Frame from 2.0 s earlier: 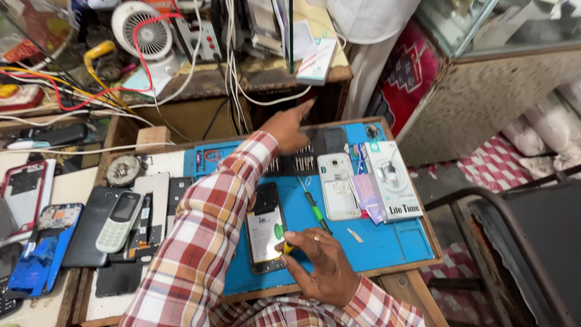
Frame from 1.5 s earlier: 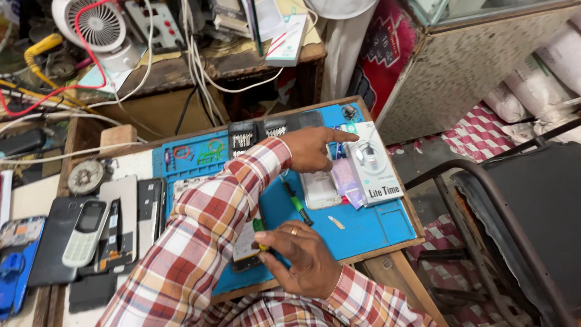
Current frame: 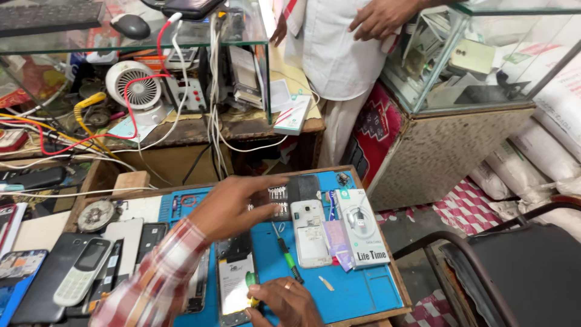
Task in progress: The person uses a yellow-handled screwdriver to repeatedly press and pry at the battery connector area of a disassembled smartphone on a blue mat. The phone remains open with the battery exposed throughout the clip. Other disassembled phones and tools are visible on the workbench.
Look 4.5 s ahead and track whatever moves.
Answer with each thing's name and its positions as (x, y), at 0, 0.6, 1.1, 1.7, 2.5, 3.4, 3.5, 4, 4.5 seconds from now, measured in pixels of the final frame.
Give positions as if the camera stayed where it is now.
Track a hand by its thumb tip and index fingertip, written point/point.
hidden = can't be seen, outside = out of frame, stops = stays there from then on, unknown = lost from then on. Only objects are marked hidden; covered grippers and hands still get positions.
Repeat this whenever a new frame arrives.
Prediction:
yellow and black screwdriver: (253, 299) (260, 293) (271, 272) (268, 276) (261, 270) (268, 263) (276, 263) (273, 267) (266, 268)
left hand: (274, 210)/(283, 181) (224, 318)/(223, 296) (234, 321)/(223, 304) (231, 321)/(221, 306) (235, 316)/(226, 302) stops
right hand: (250, 308)/(256, 287) (252, 308)/(264, 276) (264, 292)/(275, 247) (258, 294)/(271, 254) (261, 288)/(260, 247) (264, 286)/(267, 241) (270, 283)/(281, 237) (269, 290)/(278, 242) (261, 291)/(270, 247)

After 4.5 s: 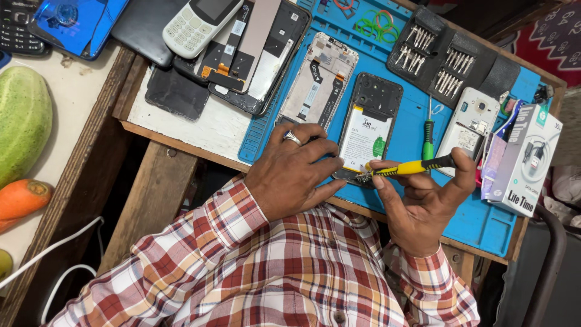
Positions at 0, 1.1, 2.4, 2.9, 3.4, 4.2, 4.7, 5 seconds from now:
yellow and black screwdriver: (411, 167) (394, 176) (396, 171) (395, 173) (402, 161) (384, 172) (376, 174) (372, 179)
left hand: (343, 187)/(336, 165) (341, 189)/(335, 168) (342, 189)/(337, 166) (340, 189)/(338, 163) (337, 187)/(343, 156) (336, 186)/(342, 157) (336, 193)/(343, 162) (339, 196)/(342, 166)
right hand: (380, 180)/(445, 153) (365, 187)/(427, 160) (372, 184)/(425, 151) (370, 185)/(426, 156) (374, 175)/(440, 143) (364, 185)/(411, 159) (353, 183)/(406, 159) (349, 190)/(404, 163)

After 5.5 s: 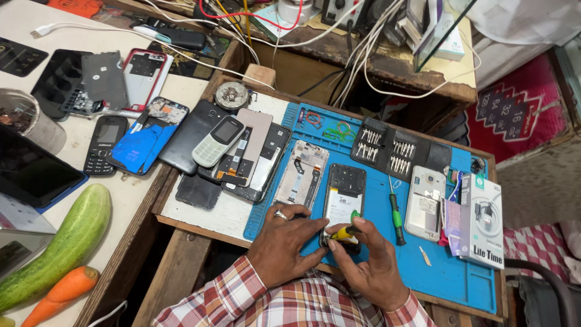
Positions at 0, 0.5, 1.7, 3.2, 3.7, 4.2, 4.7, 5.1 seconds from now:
yellow and black screwdriver: (342, 233) (350, 217) (349, 217) (345, 212) (345, 213) stops
left hand: (325, 251)/(324, 219) (325, 241)/(328, 209) (323, 242)/(325, 207) (325, 240)/(326, 198) (323, 241)/(318, 183) stops
right hand: (332, 247)/(354, 215) (337, 232)/(363, 195) (335, 229)/(365, 198) (337, 229)/(357, 190) (334, 228)/(358, 191) (331, 230)/(354, 194) (334, 229)/(357, 190) (334, 230)/(353, 198)

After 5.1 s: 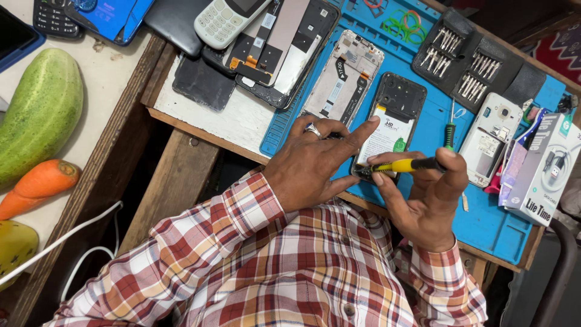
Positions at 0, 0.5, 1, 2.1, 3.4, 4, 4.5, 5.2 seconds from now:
yellow and black screwdriver: (403, 165) (416, 160) (419, 156) (406, 163) (408, 164) (406, 160) stops
right hand: (378, 176)/(430, 146) (390, 173)/(460, 139) (391, 171)/(460, 137) (377, 172)/(435, 148) (382, 171)/(445, 142) (376, 171)/(441, 139) (379, 168)/(447, 135) (380, 173)/(440, 135)

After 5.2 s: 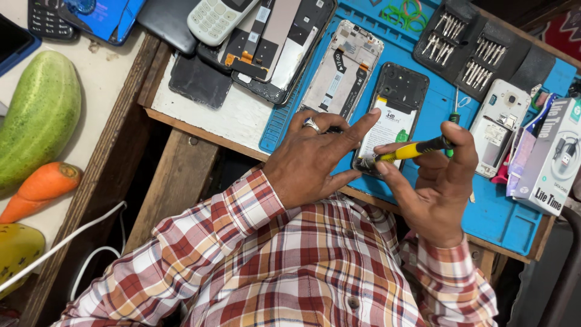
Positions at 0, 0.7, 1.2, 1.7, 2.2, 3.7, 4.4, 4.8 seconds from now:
yellow and black screwdriver: (407, 152) (410, 151) (411, 151) (434, 143) (422, 145) (405, 155) (403, 148) (384, 161)
right hand: (382, 165)/(443, 125) (379, 165)/(449, 125) (383, 168)/(448, 128) (403, 159)/(476, 117) (391, 161)/(459, 120) (388, 162)/(444, 124) (379, 162)/(446, 134) (366, 178)/(416, 150)

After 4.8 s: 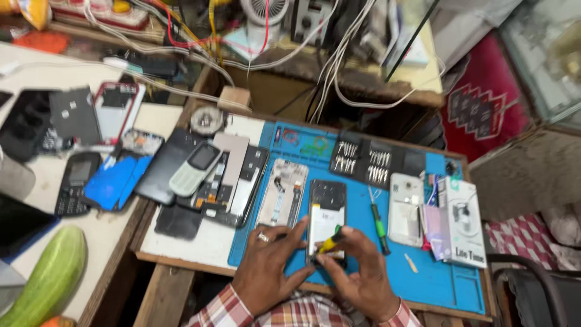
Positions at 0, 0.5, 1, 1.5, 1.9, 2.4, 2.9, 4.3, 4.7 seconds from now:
yellow and black screwdriver: (329, 243) (322, 239) (314, 237) (311, 234) (311, 226) (314, 222) (314, 225) (314, 231) (318, 233)
left hand: (313, 270)/(304, 213) (306, 266)/(298, 211) (303, 253)/(295, 204) (302, 248)/(293, 202) (304, 244)/(295, 199) (302, 240)/(293, 199) (303, 240)/(294, 197) (303, 248)/(295, 201) (303, 239)/(297, 196)
right hand: (322, 263)/(345, 228) (309, 251)/(334, 226) (303, 250)/(321, 224) (304, 247)/(318, 223) (305, 241)/(316, 215) (306, 236)/(323, 206) (301, 237)/(320, 212) (308, 244)/(321, 219) (304, 247)/(326, 219)

